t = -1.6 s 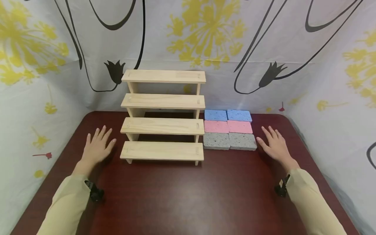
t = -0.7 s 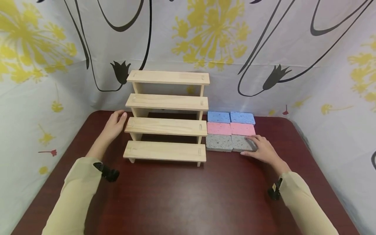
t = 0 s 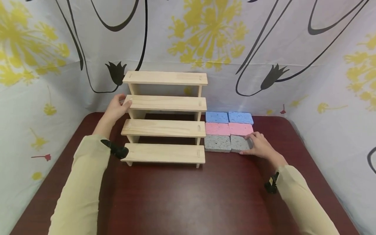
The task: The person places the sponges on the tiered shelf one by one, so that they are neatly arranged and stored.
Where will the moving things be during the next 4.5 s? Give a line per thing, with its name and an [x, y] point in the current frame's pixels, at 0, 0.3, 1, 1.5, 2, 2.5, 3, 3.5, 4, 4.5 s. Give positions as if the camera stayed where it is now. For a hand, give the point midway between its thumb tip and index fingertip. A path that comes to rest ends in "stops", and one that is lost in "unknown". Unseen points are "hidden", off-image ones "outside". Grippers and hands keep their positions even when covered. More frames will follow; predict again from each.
gray speckled sponge: [244, 144] [244, 146] [247, 143] [237, 134] [231, 125] [219, 117] [201, 107] [190, 99] [178, 91] [161, 81]
right hand: [247, 146] [247, 146] [249, 142] [241, 134] [234, 127] [222, 117] [205, 108] [193, 99] [183, 92] [165, 81]

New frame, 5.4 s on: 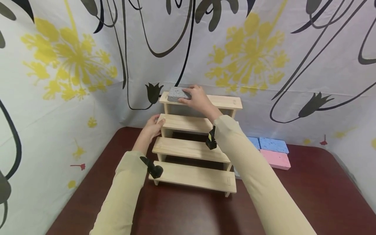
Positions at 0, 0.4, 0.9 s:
right hand: [184, 94] [186, 96] [203, 98]

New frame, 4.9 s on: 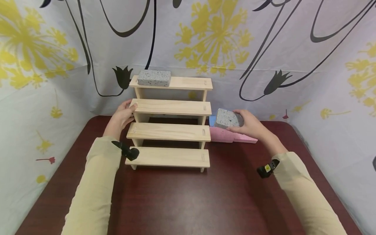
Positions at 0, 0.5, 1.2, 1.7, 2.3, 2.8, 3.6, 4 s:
gray speckled sponge: [229, 120] [224, 105] [206, 84] [191, 78] stops
right hand: [234, 120] [229, 105] [210, 84] [196, 78] [191, 81] [192, 81] [192, 80] [209, 84]

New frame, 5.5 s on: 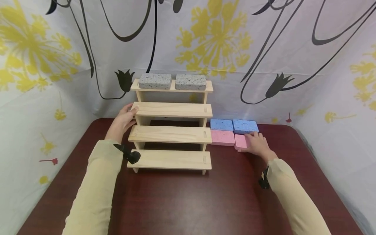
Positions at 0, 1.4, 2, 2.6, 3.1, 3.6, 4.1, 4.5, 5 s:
pink sponge: [246, 143] [248, 140] [245, 129] [231, 118] [207, 114] [187, 109] [172, 106] [162, 105] [155, 107]
right hand: [245, 143] [250, 140] [247, 130] [234, 119] [209, 115] [189, 110] [174, 106] [164, 104] [157, 106]

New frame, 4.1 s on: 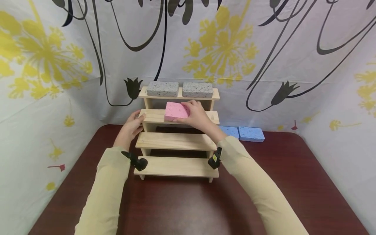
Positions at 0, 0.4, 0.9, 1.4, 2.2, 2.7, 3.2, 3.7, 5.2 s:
pink sponge: [179, 112] [169, 111] [162, 113] stops
right hand: [181, 112] [171, 111] [165, 112] [165, 112] [186, 117] [211, 118] [228, 126] [230, 143] [239, 142]

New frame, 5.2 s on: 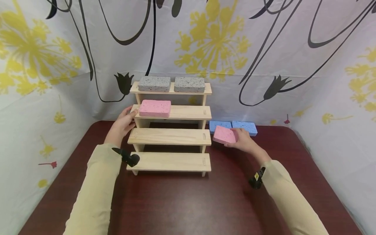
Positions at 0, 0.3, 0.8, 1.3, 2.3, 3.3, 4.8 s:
pink sponge: [226, 136] [227, 131] [229, 118] [222, 110] [190, 108] [189, 109] [188, 111]
right hand: [231, 137] [232, 132] [236, 119] [229, 111] [196, 108] [200, 110] [248, 132]

